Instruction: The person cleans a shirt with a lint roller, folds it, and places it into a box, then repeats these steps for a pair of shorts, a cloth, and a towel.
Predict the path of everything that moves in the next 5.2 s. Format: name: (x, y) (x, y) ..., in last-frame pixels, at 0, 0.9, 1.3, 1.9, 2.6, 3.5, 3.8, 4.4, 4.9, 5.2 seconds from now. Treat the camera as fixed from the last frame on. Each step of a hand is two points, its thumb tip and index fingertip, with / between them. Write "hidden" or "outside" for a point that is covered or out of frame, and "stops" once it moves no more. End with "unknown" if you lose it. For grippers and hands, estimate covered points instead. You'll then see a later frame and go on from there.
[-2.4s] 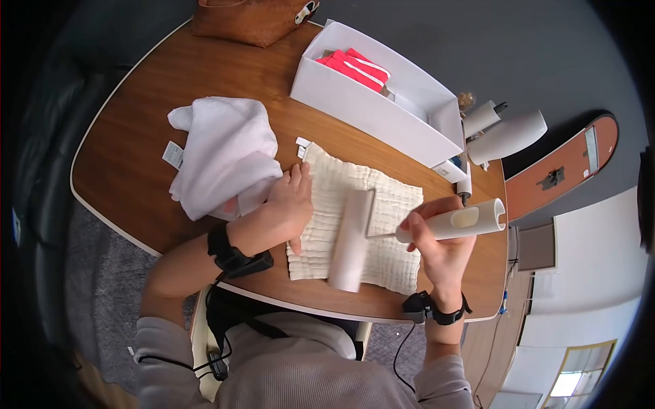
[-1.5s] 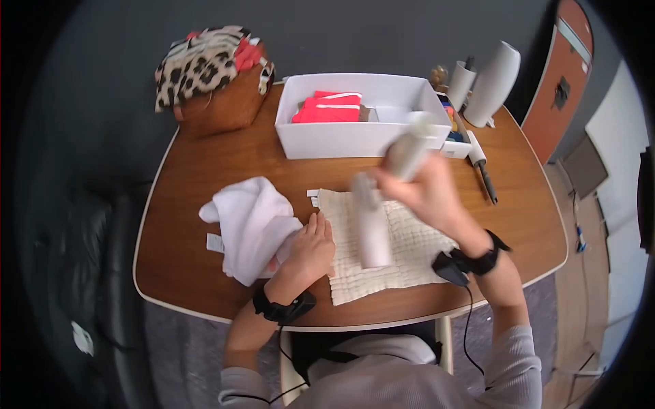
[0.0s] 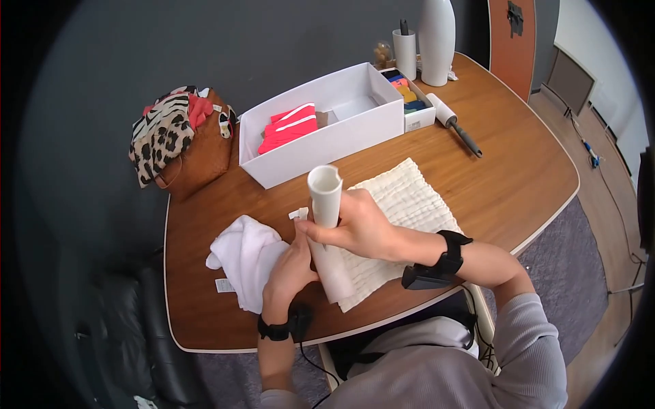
large white lint roller with metal frame: (331, 264) (405, 228) (453, 189) (470, 101) (454, 87) (460, 91) stops
cream muslin cloth with paw print: (384, 225) (375, 236) (384, 230) (378, 232) (378, 232) (378, 232) (378, 232) (378, 232) (379, 230) (375, 219)
left hand: (328, 278)/(304, 222) (334, 285)/(316, 226) (334, 286)/(319, 227) (333, 288)/(324, 232) (334, 289)/(327, 235) (334, 288)/(329, 238) (333, 288)/(329, 237) (333, 289)/(332, 241) (337, 301)/(339, 286) (325, 277)/(323, 268)
right hand: (307, 221)/(317, 214) (393, 180)/(400, 170) (433, 170)/(445, 162) (543, 90)/(533, 94) (506, 105)/(499, 105) (509, 107)/(502, 103) (506, 121)/(494, 119) (455, 198)/(452, 193) (458, 240)/(456, 234) (463, 214)/(459, 206)

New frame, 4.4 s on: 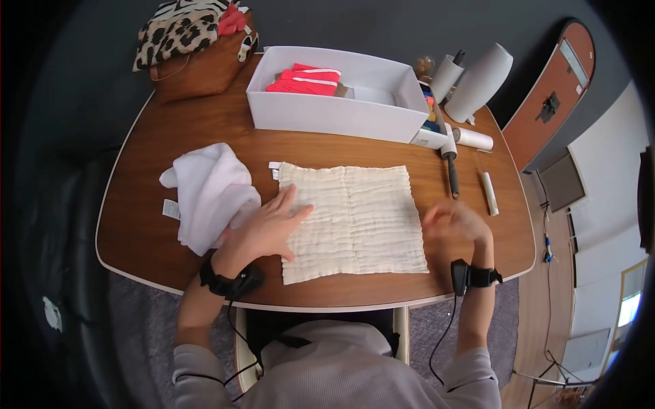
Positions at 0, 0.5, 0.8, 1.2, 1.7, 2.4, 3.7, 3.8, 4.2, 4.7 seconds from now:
large white lint roller with metal frame: (474, 139) (474, 139) (474, 139) (474, 139) (474, 139) (475, 140) (311, 194) (313, 193) (336, 193) (379, 193)
cream muslin cloth with paw print: (350, 221) (350, 219) (356, 207) (366, 243) (351, 218) (351, 218) (343, 226) (343, 224) (347, 222) (344, 218)
left hand: (287, 258)/(307, 209) (286, 271)/(293, 257) (292, 244)/(292, 234) (302, 179)/(301, 180) (305, 218)/(315, 177) (294, 233)/(299, 180) (289, 236)/(289, 171) stops
right hand: (436, 224)/(436, 218) (420, 261)/(421, 255) (437, 241)/(437, 232) (438, 178)/(434, 173) (402, 211)/(394, 178) (482, 184)/(496, 178) (378, 200)/(385, 183) (379, 200)/(384, 183) (403, 198)/(411, 186) (440, 196)/(450, 183)

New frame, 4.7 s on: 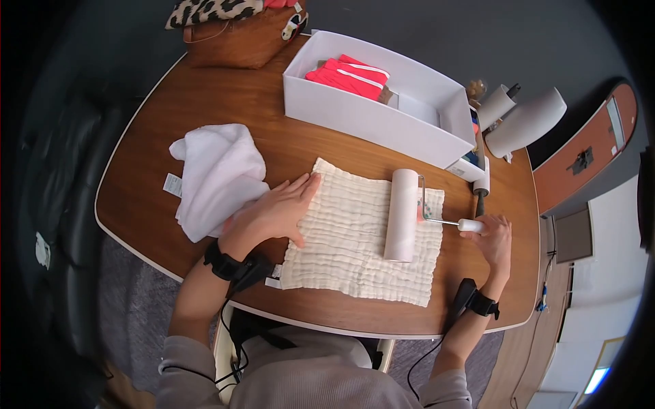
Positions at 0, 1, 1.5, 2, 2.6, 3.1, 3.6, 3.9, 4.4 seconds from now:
large white lint roller with metal frame: (402, 216) (466, 226) (329, 258) (370, 253) (452, 253) (433, 221) (351, 216) (398, 221) (446, 228)
cream muslin cloth with paw print: (360, 235) (366, 237) (359, 239) (361, 238) (364, 236) (362, 237) (370, 241) stops
right hand: (465, 236)/(479, 225) (509, 254)/(525, 246) (423, 251)/(446, 236) (452, 260)/(463, 246) (499, 271)/(507, 258) (488, 240)/(501, 230) (427, 231)/(439, 218) (461, 238)/(473, 225) (496, 254)/(507, 244)

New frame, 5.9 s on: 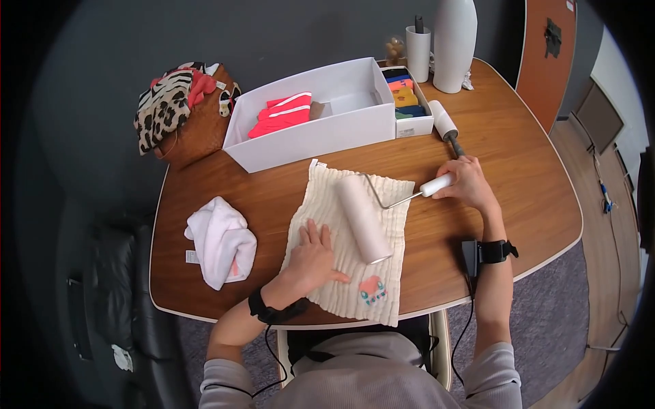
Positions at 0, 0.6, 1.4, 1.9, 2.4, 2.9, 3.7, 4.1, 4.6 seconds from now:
large white lint roller with metal frame: (363, 219) (429, 191) (362, 226) (414, 206) (454, 183) (307, 216) (300, 233) (303, 231) (308, 229)
cream muslin cloth with paw print: (350, 243) (327, 235) (367, 253) (351, 247) (337, 247) (333, 251) (334, 249) stops
left hand: (346, 281)/(321, 227) (298, 274)/(309, 213) (311, 269)/(316, 224) (290, 271)/(297, 218) (284, 271)/(291, 216) (287, 264)/(277, 206) unknown
right hand: (438, 196)/(444, 178) (499, 189)/(506, 172) (436, 201)/(441, 182) (479, 195)/(483, 176) (509, 189)/(514, 173) (381, 203)/(388, 183) (366, 222)/(371, 207) (370, 220)/(375, 204) (376, 217)/(380, 203)

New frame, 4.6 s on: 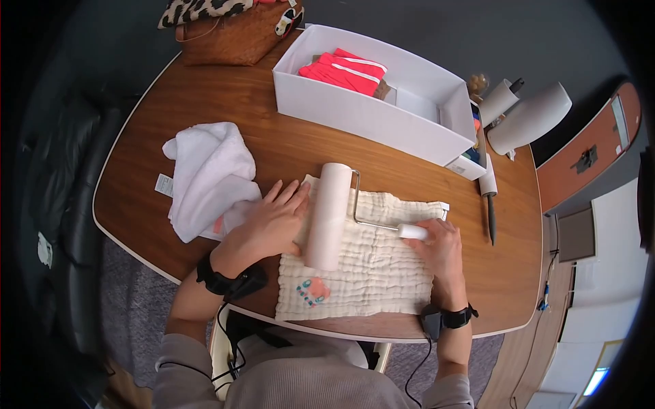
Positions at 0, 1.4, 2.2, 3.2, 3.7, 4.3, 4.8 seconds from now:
large white lint roller with metal frame: (329, 216) (467, 238) (305, 254) (452, 259) (334, 208) (365, 220) (443, 232)
left hand: (293, 249)/(306, 195) (296, 245)/(298, 180) (281, 246)/(295, 179) (282, 251)/(297, 182) stops
right hand: (409, 241)/(420, 230) (514, 270)/(525, 262) (401, 262)/(414, 248) (504, 282)/(512, 271) (433, 228)/(445, 212) (452, 237)/(461, 225) (502, 261)/(510, 250)

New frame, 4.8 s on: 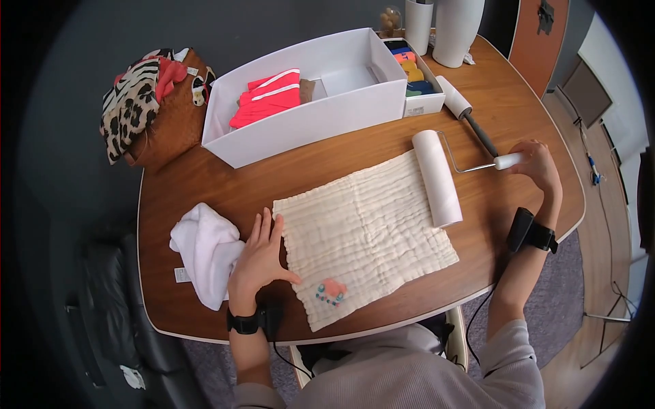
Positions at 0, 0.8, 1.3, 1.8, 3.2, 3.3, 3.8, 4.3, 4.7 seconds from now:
large white lint roller with metal frame: (437, 179) (308, 281) (330, 271) (399, 237) (440, 170) (440, 168) (443, 162) (441, 160) (436, 163)
cream muslin cloth with paw print: (363, 235) (361, 235) (361, 235) hidden (345, 231) (316, 221) (295, 200) (350, 261) (360, 256)
right hand: (514, 172)/(516, 155) (404, 236)/(407, 216) (427, 239)/(425, 219) (483, 209)/(482, 188) (516, 175)/(523, 158) (515, 174)/(523, 157) (517, 171)/(523, 157) (515, 170)/(521, 157) (512, 172)/(517, 159)

